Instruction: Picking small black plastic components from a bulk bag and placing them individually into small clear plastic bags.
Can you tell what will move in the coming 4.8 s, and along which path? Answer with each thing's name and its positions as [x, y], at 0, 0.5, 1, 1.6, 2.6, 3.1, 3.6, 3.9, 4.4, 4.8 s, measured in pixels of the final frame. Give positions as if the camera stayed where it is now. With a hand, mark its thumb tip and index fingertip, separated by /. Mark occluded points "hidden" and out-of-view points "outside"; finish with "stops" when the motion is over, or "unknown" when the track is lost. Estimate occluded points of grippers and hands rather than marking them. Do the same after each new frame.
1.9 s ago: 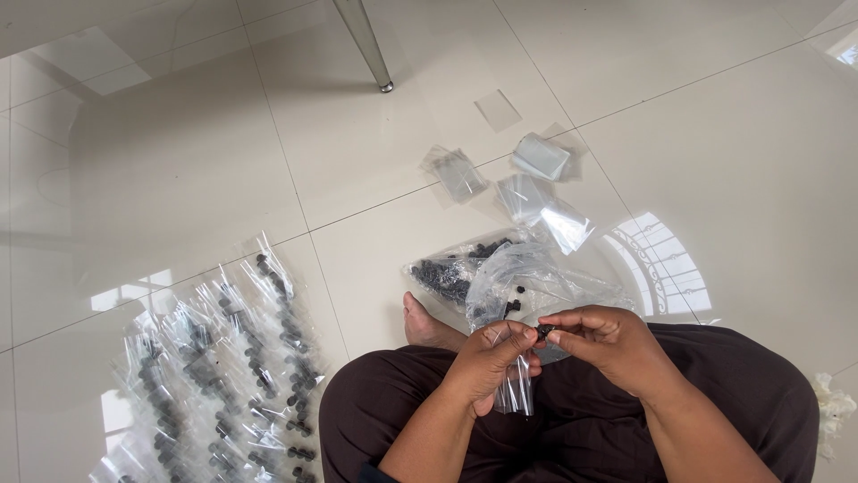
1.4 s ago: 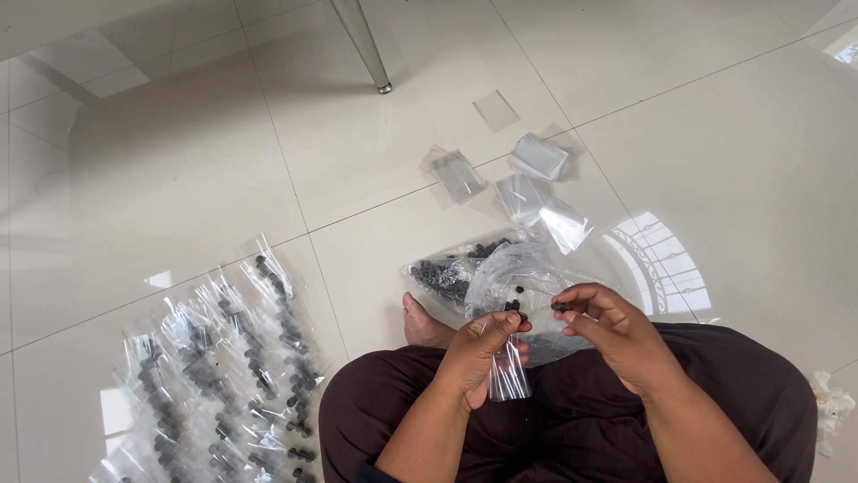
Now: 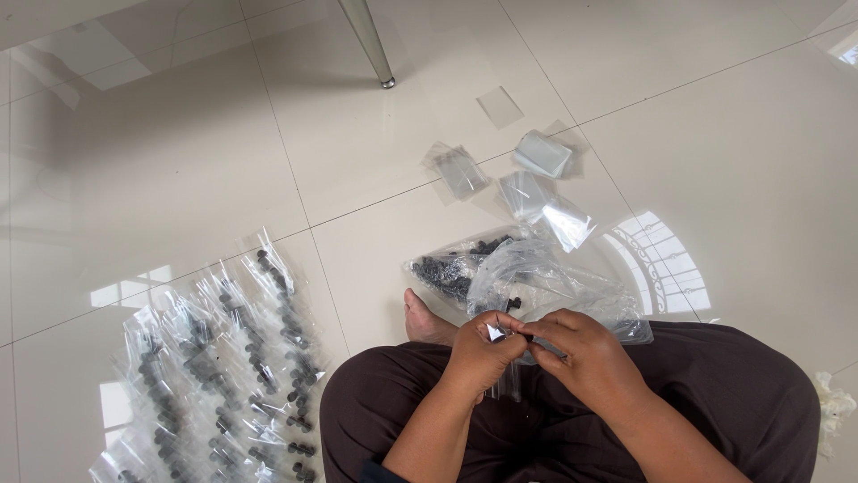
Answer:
small clear plastic bag: [505, 365] [503, 364] [506, 364] [501, 361] [494, 367] [500, 363] [501, 364] [497, 348] [471, 330] [473, 331]
small black plastic component: [527, 337] [527, 337] [526, 326] [523, 330] [519, 335] [518, 319] [522, 320] [536, 304] [493, 352] [499, 344]
left hand: [522, 344]/[524, 334] [520, 343]/[521, 336] [516, 331]/[515, 321] [517, 339]/[516, 325] [508, 338]/[511, 334] [507, 319]/[511, 319] [510, 318]/[512, 321] [485, 292]/[503, 294] [439, 299]/[459, 288] [436, 298]/[454, 287]
right hand: [536, 356]/[525, 331] [532, 356]/[521, 329] [534, 345]/[526, 313] [530, 348]/[521, 323] [518, 341]/[516, 323] [531, 322]/[522, 305] [523, 329]/[524, 313] [534, 319]/[539, 303] [500, 371]/[499, 349] [507, 365]/[504, 343]

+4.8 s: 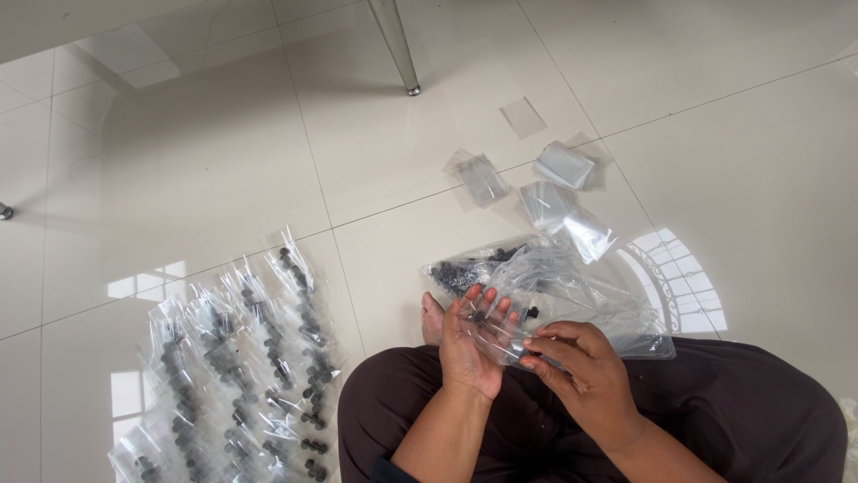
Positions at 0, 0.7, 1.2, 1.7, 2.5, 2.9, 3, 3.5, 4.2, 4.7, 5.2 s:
small clear plastic bag: [492, 334] [493, 332] [481, 325] [481, 325] [496, 333] [499, 331] [500, 333] [525, 356] [534, 348] [534, 349] [533, 335]
left hand: [456, 300]/[474, 289] [456, 299]/[471, 285] [435, 291]/[459, 278] [434, 290]/[457, 277] [455, 295]/[472, 282] [463, 295]/[480, 280] [464, 296]/[480, 280] [504, 314]/[523, 286] [527, 328]/[526, 317] [533, 333]/[520, 309] [534, 332]/[521, 304]
right hand: [527, 369]/[525, 347] [535, 360]/[536, 333] [574, 361]/[564, 354] [564, 377]/[567, 369] [538, 369]/[547, 335] [526, 361]/[533, 325] [529, 360]/[535, 325] [555, 335]/[531, 334] [535, 340]/[530, 328] [537, 326]/[535, 325] [541, 320]/[542, 309]

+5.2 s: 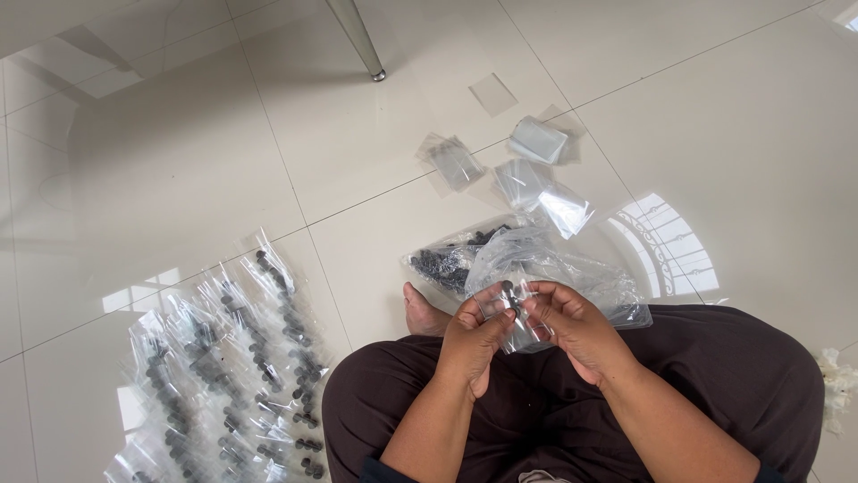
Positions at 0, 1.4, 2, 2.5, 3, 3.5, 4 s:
small clear plastic bag: [517, 318] [514, 314] [517, 313] [523, 326] [524, 330] [526, 334] [530, 340]
left hand: [517, 315]/[504, 288] [510, 321]/[496, 293] [511, 317]/[507, 307] [520, 331]/[516, 319] [523, 338]/[520, 327] [525, 341]/[525, 337] [528, 345]/[526, 347]
right hand: [525, 303]/[526, 292] [524, 321]/[519, 296] [526, 315]/[521, 305] [535, 309]/[528, 301] [531, 319]/[529, 309] [529, 319]/[522, 304] [531, 309]/[523, 304]

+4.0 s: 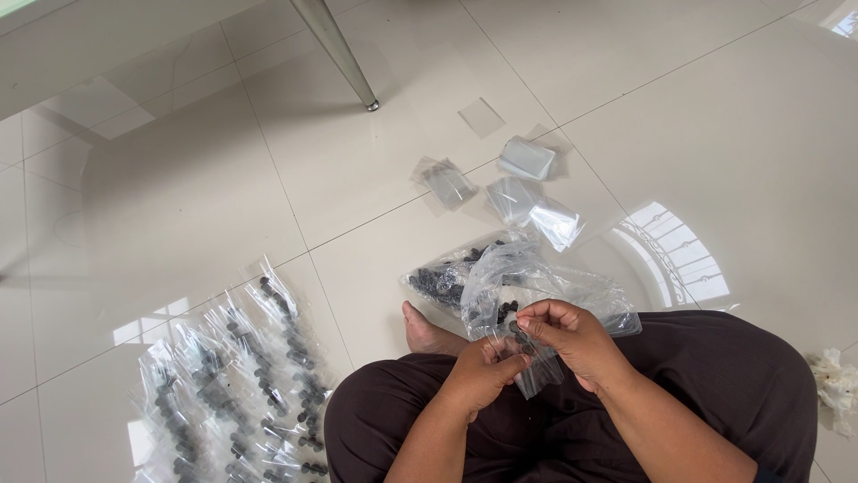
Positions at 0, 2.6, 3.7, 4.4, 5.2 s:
small clear plastic bag: hidden [550, 219] [481, 322] [484, 332] [475, 323]
left hand: [525, 362]/[524, 363] [298, 380]/[306, 358] [468, 308]/[472, 296] [485, 318]/[475, 336] [463, 313]/[465, 311]
right hand: [526, 325]/[519, 320] [567, 228]/[564, 230] [506, 322]/[493, 313] [498, 328]/[491, 308] [497, 318]/[485, 290]

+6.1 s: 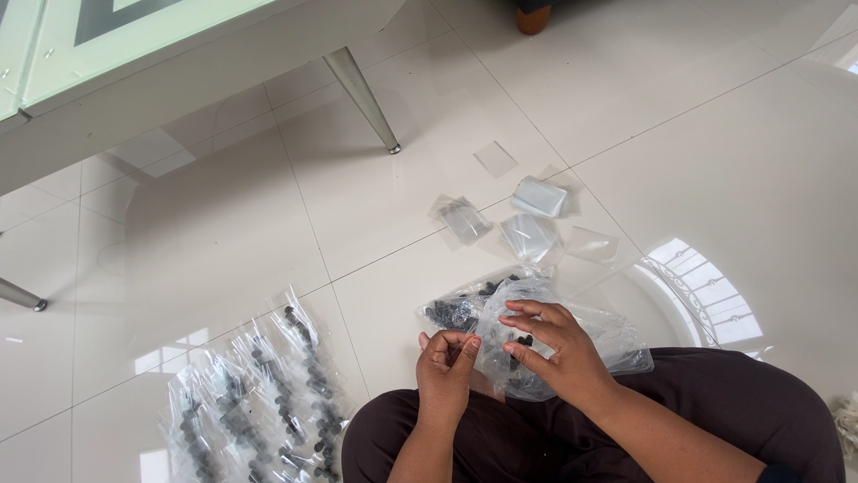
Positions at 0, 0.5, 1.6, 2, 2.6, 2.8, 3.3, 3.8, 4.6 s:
small clear plastic bag: [485, 353] [485, 354] [497, 325] [496, 338] [468, 336] [466, 336] [495, 348] stops
left hand: [476, 343]/[474, 342] [476, 338]/[471, 357] [473, 339]/[456, 313] [496, 347]/[496, 342] [478, 338]/[477, 338] [474, 336]/[472, 337] [496, 348]/[486, 339] [479, 339]/[482, 325] [462, 333]/[455, 295]
right hand: [506, 353]/[499, 323] [506, 354]/[498, 331] [529, 323]/[530, 318] [514, 343]/[529, 302] [510, 353]/[505, 319] [503, 358]/[498, 315] [520, 338]/[515, 344] [524, 346]/[488, 348] [509, 366]/[490, 358]

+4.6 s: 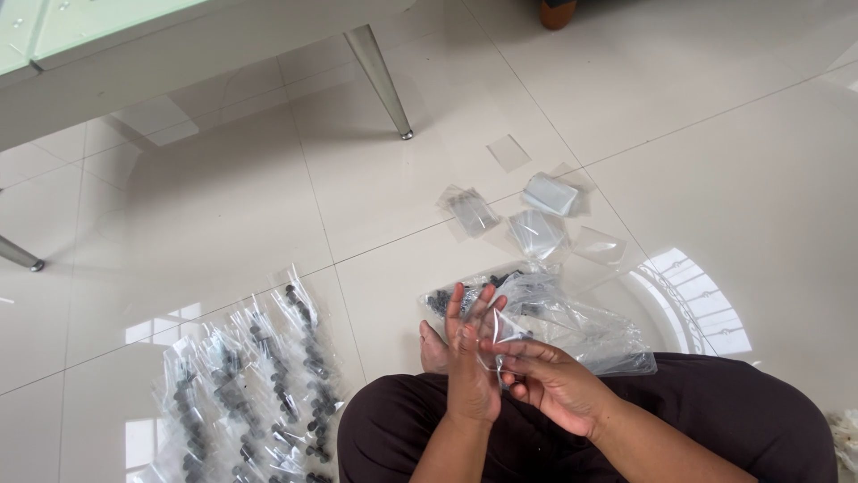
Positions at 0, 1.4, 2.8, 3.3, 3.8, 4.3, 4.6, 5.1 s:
small clear plastic bag: [499, 341] [490, 349] [458, 344] [466, 346] [469, 350] [517, 387] [516, 384] [513, 375]
small black plastic component: hidden hidden hidden hidden hidden [544, 339] [536, 343] [525, 337]
left hand: [468, 323]/[462, 285] [450, 316]/[470, 320] [415, 310]/[435, 313] [423, 315]/[441, 317] [430, 317]/[449, 319] [529, 352]/[530, 340] [531, 353]/[529, 343] [523, 349]/[522, 333]
right hand: [510, 360]/[491, 351] [493, 378]/[478, 339] [518, 338]/[497, 324] [529, 343]/[514, 328] [524, 338]/[517, 323] [554, 357]/[547, 333] [545, 359]/[539, 335] [584, 356]/[552, 328]

